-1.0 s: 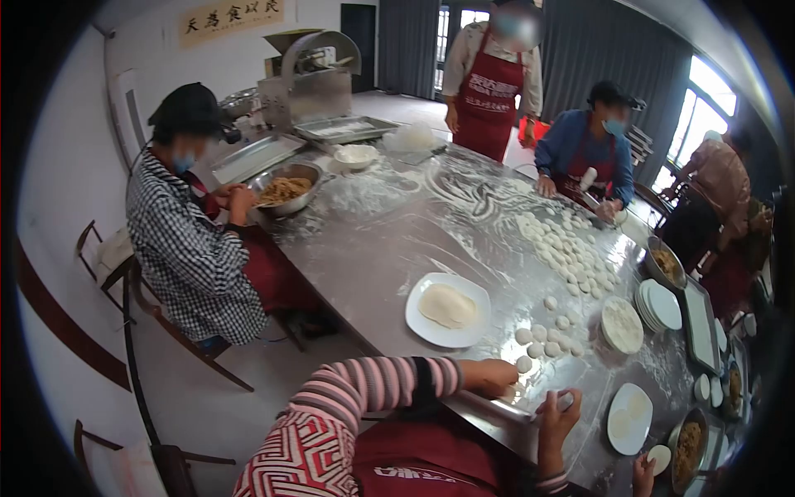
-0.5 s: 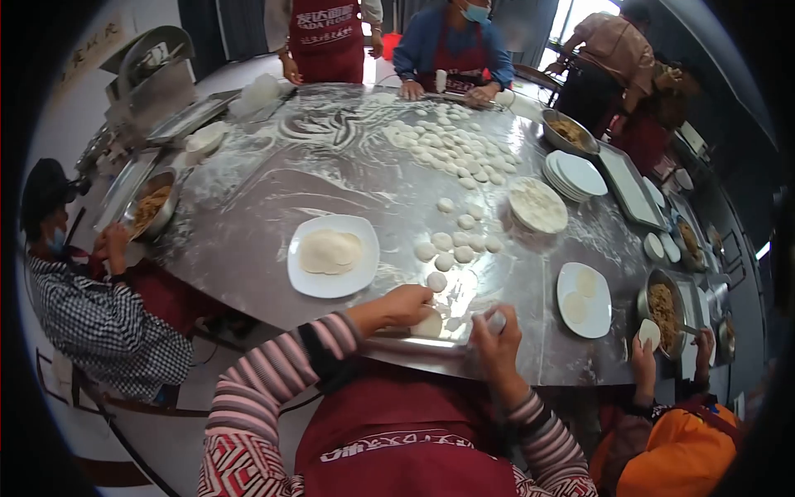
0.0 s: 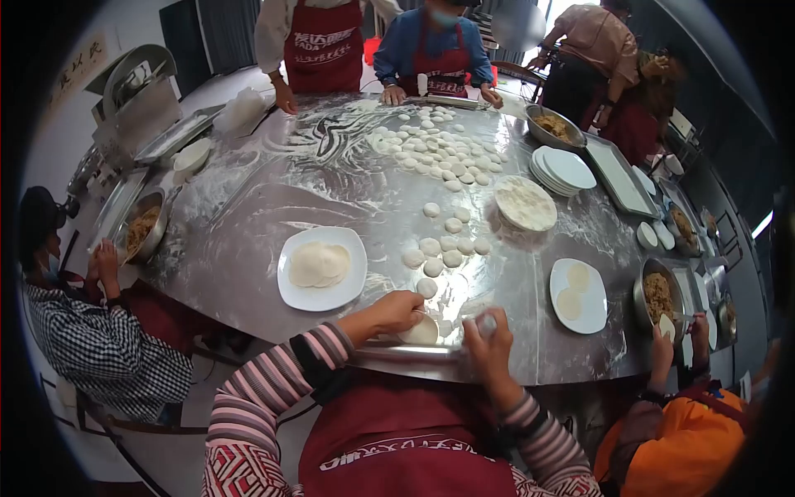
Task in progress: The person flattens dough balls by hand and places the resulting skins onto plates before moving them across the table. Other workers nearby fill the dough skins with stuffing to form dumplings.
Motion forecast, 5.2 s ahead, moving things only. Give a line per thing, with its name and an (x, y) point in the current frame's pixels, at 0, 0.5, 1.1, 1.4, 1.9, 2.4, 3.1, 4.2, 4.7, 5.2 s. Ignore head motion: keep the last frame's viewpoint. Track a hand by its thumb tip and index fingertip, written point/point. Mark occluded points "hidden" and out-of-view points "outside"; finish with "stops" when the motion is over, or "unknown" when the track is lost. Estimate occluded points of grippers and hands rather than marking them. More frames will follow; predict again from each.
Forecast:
metal dough roller with handle: (414, 354) (417, 351) (415, 360) (409, 329) (410, 360) (404, 360) (406, 362) (416, 341) stops
flat round dough skin: (420, 331) (425, 329) (418, 329) (424, 315) (401, 329) (358, 290) (305, 194) hidden hidden hidden
small white dough ball: (426, 288) (426, 288) (426, 288) (426, 288) (426, 288) (426, 288) (426, 288) (416, 318) stops
left hand: (421, 316)/(416, 313) (423, 318)/(421, 312) (415, 316)/(417, 312) (418, 315)/(414, 312) (411, 322)/(407, 316) (365, 273)/(366, 281) (332, 209)/(329, 207) (419, 318)/(413, 310) (421, 316)/(416, 308) (422, 312)/(417, 306)
right hand: (465, 323)/(479, 319) (465, 320)/(479, 316) (465, 332)/(478, 327) (461, 285)/(473, 283) (468, 336)/(481, 332) (468, 341)/(480, 338) (467, 343)/(481, 337) (503, 291)/(485, 286) (592, 200)/(589, 213) (576, 179)/(574, 191)

